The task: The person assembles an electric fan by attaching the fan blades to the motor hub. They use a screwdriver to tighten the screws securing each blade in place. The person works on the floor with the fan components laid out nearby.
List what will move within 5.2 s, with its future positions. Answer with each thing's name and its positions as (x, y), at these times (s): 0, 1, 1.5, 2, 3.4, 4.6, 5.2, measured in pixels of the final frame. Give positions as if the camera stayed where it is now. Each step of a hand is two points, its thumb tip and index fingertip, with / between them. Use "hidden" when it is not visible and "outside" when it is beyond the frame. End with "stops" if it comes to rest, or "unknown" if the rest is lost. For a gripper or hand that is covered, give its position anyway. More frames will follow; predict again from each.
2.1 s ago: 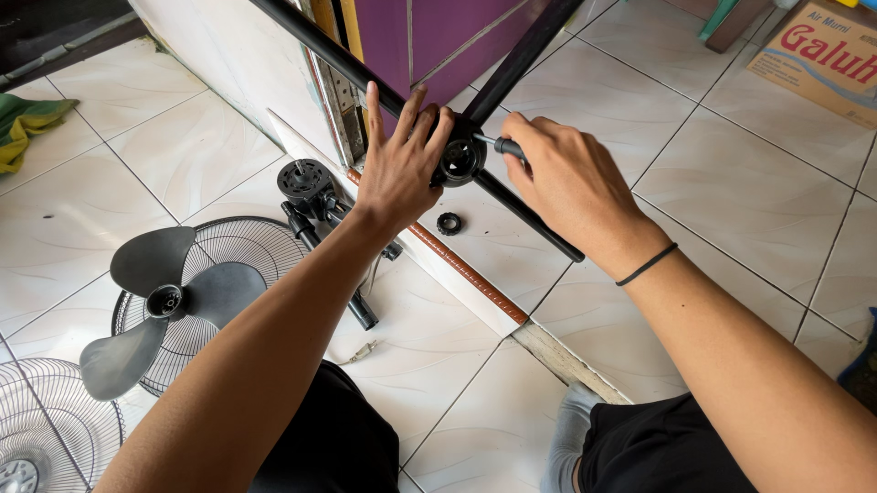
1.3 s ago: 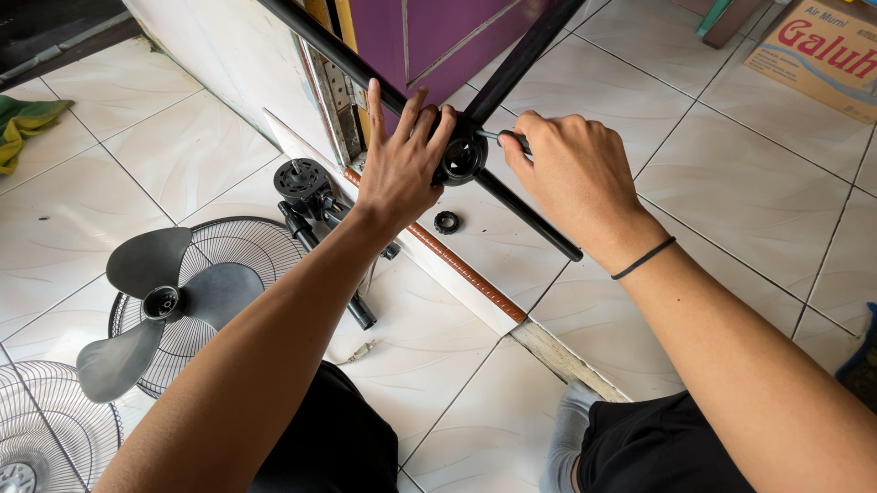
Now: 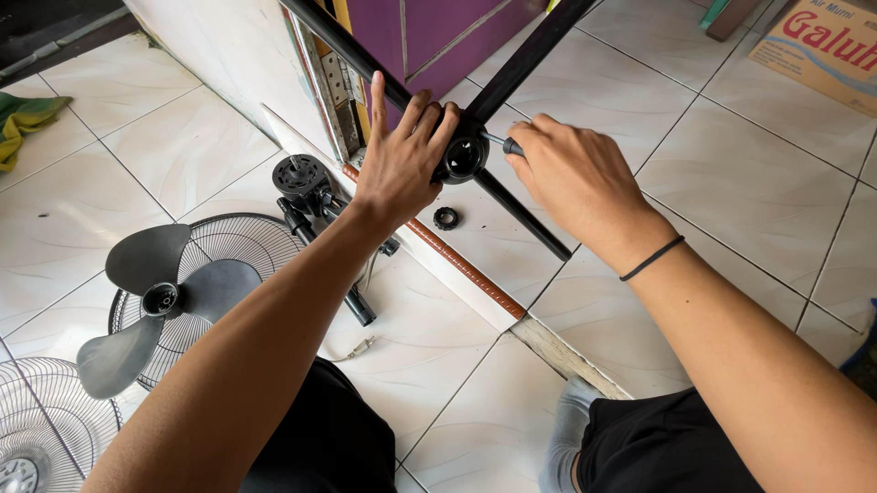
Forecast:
right hand: (510, 154)/(520, 147) (507, 161)/(507, 144) (501, 145)/(525, 145) (496, 146)/(520, 148) (488, 140)/(502, 137) (499, 152)/(512, 130) (499, 150)/(512, 132)

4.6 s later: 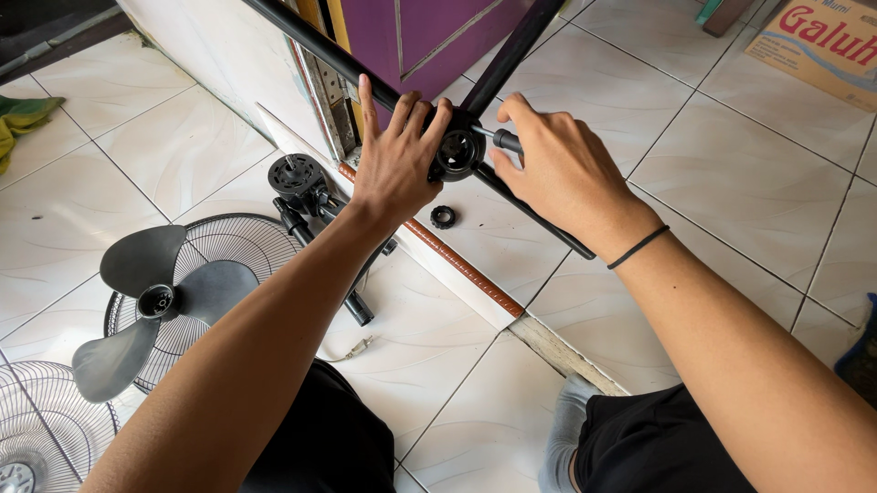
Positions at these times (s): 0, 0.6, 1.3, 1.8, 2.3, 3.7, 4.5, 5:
right hand: (497, 153)/(510, 131) (496, 151)/(509, 132) (496, 151)/(517, 143) (507, 146)/(510, 120) (500, 153)/(520, 135) (494, 134)/(517, 121) (513, 144)/(509, 136) (521, 160)/(521, 158)

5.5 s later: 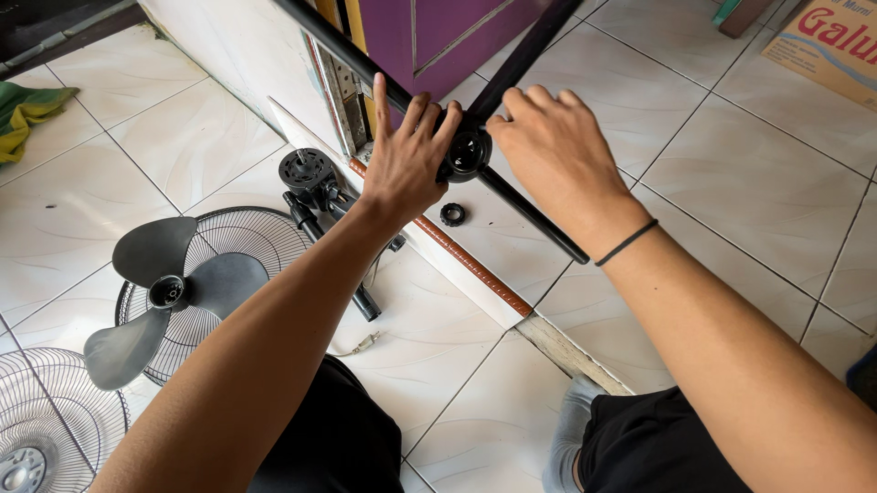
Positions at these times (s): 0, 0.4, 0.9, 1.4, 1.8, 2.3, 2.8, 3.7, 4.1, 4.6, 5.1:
black-handled screwdriver: (496, 126) (502, 140) (506, 144) (504, 144) (505, 141) (505, 136) (501, 141) (504, 142) (504, 134) (516, 129) (497, 131)
right hand: (516, 141)/(504, 129) (510, 150)/(505, 123) (519, 148)/(513, 135) (499, 151)/(511, 129) (508, 149)/(506, 133) (505, 145)/(516, 127) (484, 144)/(503, 135) (490, 155)/(505, 124) (497, 136)/(510, 129) (507, 127)/(521, 124) (492, 137)/(522, 140)

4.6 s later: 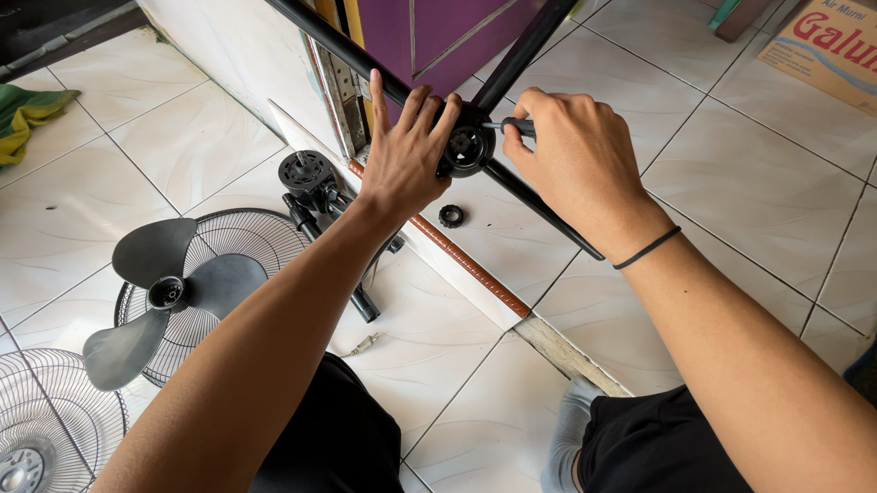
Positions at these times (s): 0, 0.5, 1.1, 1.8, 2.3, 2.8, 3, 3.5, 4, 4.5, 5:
black cross-shaped fan base: (466, 145) (467, 147) (469, 141) (467, 139) (463, 150) (463, 149) (463, 148) (463, 153) (483, 148) (494, 168) (507, 206)
black-handled screwdriver: (517, 126) (497, 127) (503, 126) (506, 124) (497, 136) (495, 134) (496, 134) (541, 133) (535, 181) (539, 190) (556, 207)
left hand: (441, 185)/(453, 95) (438, 181)/(456, 95) (446, 182)/(451, 89) (443, 180)/(448, 90) (429, 184)/(450, 101) (432, 183)/(449, 98) (431, 184)/(449, 98) (429, 185)/(451, 106) (463, 191)/(467, 103) (484, 221)/(474, 131) (463, 234)/(520, 158)
right hand: (508, 123)/(521, 121) (492, 134)/(523, 136) (499, 131)/(507, 121) (500, 129)/(515, 137) (503, 150)/(509, 139) (497, 140)/(501, 130) (498, 142)/(502, 137) (521, 139)/(547, 136) (511, 195)/(517, 167) (535, 198)/(534, 179) (558, 214)/(551, 198)

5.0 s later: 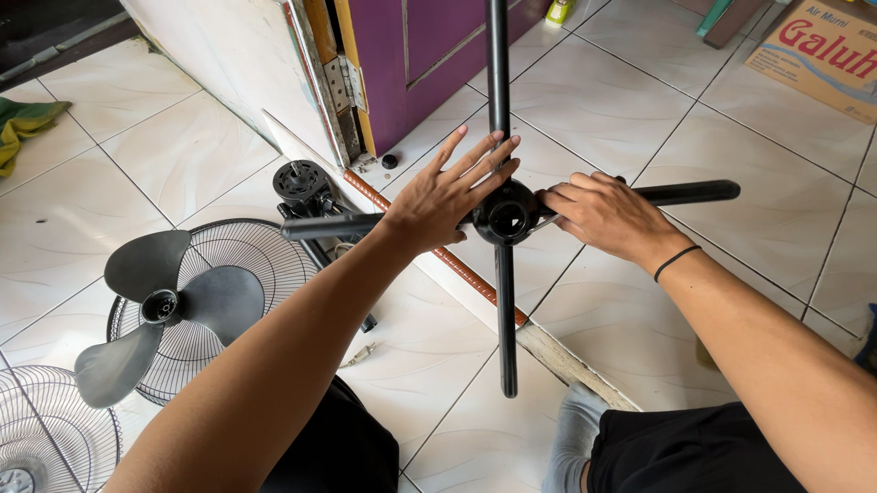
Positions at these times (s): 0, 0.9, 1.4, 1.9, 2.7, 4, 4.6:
black cross-shaped fan base: (506, 215) (528, 230) (553, 228) (554, 226) (530, 220) (524, 231) (524, 231)
black-handled screwdriver: (555, 216) (584, 210) (573, 223) (575, 228) (543, 206) (538, 199) (494, 197)
left hand: (462, 242)/(519, 168) (488, 242)/(527, 191) (524, 255)/(541, 190) (532, 253)/(542, 194) (516, 254)/(514, 194) (490, 229)/(474, 184) (439, 234)/(423, 199)
right hand: (558, 223)/(550, 207) (577, 230)/(574, 200) (557, 268)/(560, 194) (563, 259)/(561, 192) (538, 237)/(528, 187) (537, 201)/(528, 193) (477, 201)/(483, 204)

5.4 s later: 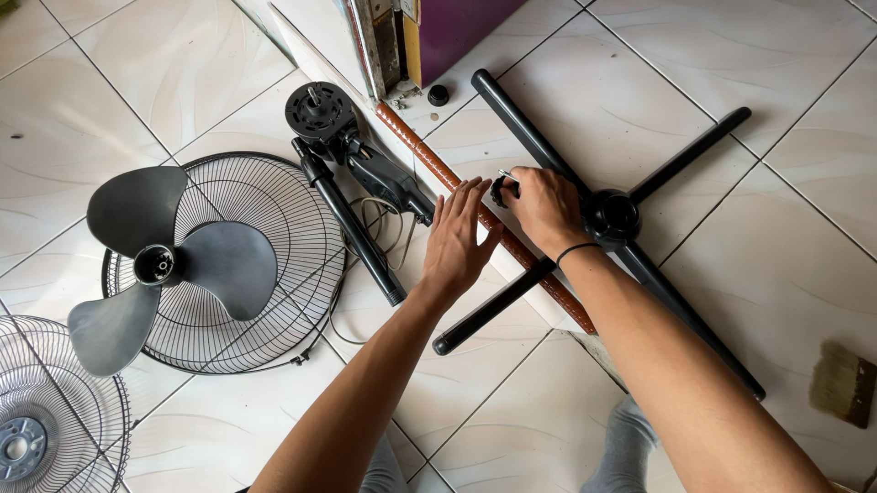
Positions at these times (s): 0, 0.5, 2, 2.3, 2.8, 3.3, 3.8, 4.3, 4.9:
black-handled screwdriver: (511, 178) (532, 175) (765, 223) (783, 237) (806, 262) (790, 254) (782, 256) (765, 254) (795, 262)
small metal screw: hidden hidden (688, 229) (682, 181) (692, 177) (710, 186) (714, 187) (708, 182) (680, 182)
left hand: (500, 225)/(487, 177) (503, 212)/(490, 179) (673, 208)/(672, 203) (661, 181)/(670, 174) (670, 178)/(678, 174) (696, 186)/(700, 186) (694, 189)/(709, 191) (688, 190)/(702, 185) (662, 195)/(675, 187)
right hand: (503, 189)/(509, 186) (506, 186)/(516, 186) (762, 205)/(713, 206) (778, 245)/(744, 185) (786, 267)/(757, 213) (779, 256)/(783, 238) (775, 253)/(772, 236) (750, 248)/(748, 227) (767, 273)/(747, 197)

